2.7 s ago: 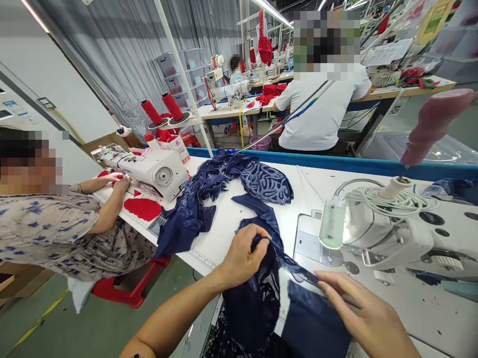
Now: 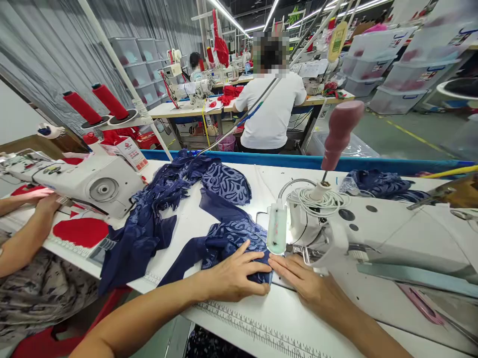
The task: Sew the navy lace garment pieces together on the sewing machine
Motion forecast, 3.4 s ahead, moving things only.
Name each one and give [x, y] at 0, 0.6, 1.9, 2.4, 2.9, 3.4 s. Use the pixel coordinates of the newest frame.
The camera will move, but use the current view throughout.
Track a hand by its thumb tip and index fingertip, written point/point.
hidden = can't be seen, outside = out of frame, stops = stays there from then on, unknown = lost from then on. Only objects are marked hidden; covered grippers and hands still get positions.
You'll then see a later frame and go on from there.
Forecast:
navy lace garment piece: [233, 242] [236, 227] stops
left hand: [255, 282]/[265, 288] [271, 263]/[279, 264] [266, 262]/[279, 258] stops
right hand: [304, 276]/[270, 262] [316, 274]/[302, 284] [299, 262]/[290, 255] [302, 266]/[285, 262] [300, 271]/[284, 268] [296, 273]/[281, 261]

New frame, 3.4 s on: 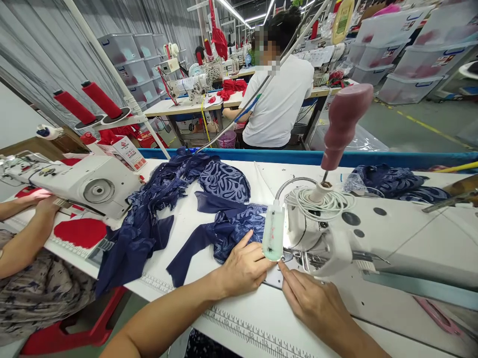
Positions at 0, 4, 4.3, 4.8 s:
left hand: [265, 266]/[277, 260] [259, 267]/[278, 262] [261, 260]/[276, 259] [263, 257]/[271, 258]
right hand: [296, 278]/[281, 264] [320, 272]/[311, 267] [316, 273]/[310, 275] [316, 277]/[304, 273]

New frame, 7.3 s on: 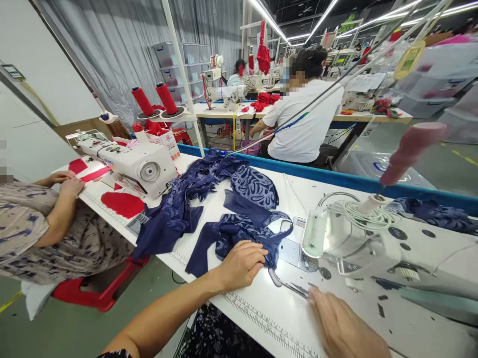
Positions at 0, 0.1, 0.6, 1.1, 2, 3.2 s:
pink-handled thread snips: [302, 292] [294, 285] [293, 287] [292, 276] [293, 286] [297, 280]
left hand: [263, 265]/[267, 265] [263, 265]/[267, 266] [264, 270]/[266, 270] [260, 274]/[274, 273] [259, 274]/[273, 273] [277, 265]/[280, 272]
right hand: [314, 300]/[310, 293] [305, 291]/[303, 288] [296, 290]/[300, 294] [294, 277]/[291, 284] [291, 284]/[290, 290] [302, 285]/[309, 302]

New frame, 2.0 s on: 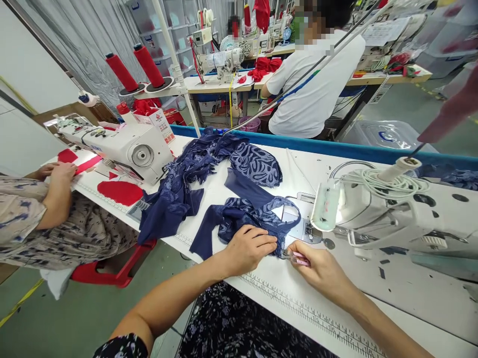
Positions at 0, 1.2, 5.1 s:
navy lace garment piece: [246, 216] [248, 219] [228, 224]
left hand: [264, 249]/[277, 247] [282, 240]/[285, 246] [242, 247]/[245, 240]
right hand: [296, 256]/[295, 261] [307, 256]/[314, 270] unknown

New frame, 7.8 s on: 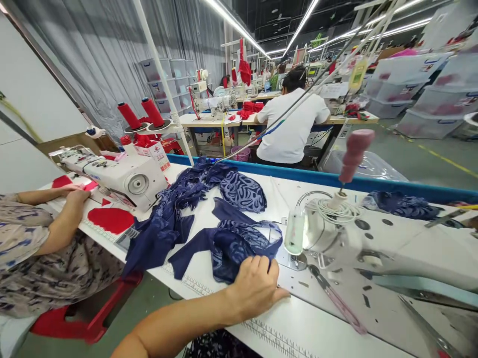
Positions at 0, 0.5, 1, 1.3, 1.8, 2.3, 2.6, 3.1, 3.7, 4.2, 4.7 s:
navy lace garment piece: [239, 245] [238, 244] [236, 245] [226, 249] [219, 245] [213, 250] [216, 253] [224, 258] [226, 258] [223, 253] [201, 265]
pink-handled thread snips: [335, 297] [356, 300] [378, 304] [384, 307] stops
left hand: [289, 289]/[274, 270] [270, 280]/[271, 272] [267, 294]/[264, 283] [249, 308]/[245, 294] [216, 276]/[228, 275] [235, 283]/[219, 278] [220, 280]/[217, 287] [226, 266]/[227, 253] [226, 258]/[229, 265] [216, 253]/[223, 255] [241, 227]/[242, 235]

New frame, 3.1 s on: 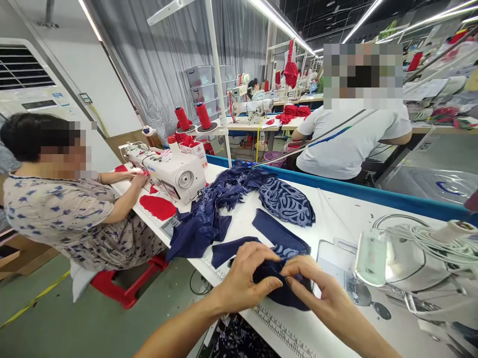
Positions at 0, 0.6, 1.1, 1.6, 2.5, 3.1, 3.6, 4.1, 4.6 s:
navy lace garment piece: [275, 268] [277, 270] [270, 263] [252, 270] [288, 267] [293, 265] [292, 264] [304, 271] [300, 260]
left hand: [279, 278]/[279, 265] [276, 270]/[278, 277] [263, 261]/[268, 265] [296, 240]/[296, 250] [337, 311]/[348, 305] [343, 306]/[347, 308] [342, 306]/[354, 304] [345, 328]/[348, 316] [347, 307]/[343, 297]
right hand: [288, 276]/[284, 281] [294, 280]/[296, 290] [281, 265]/[278, 268] [290, 259]/[292, 278] [389, 327]/[355, 301] [395, 335]/[359, 312] [387, 335]/[361, 317] unknown

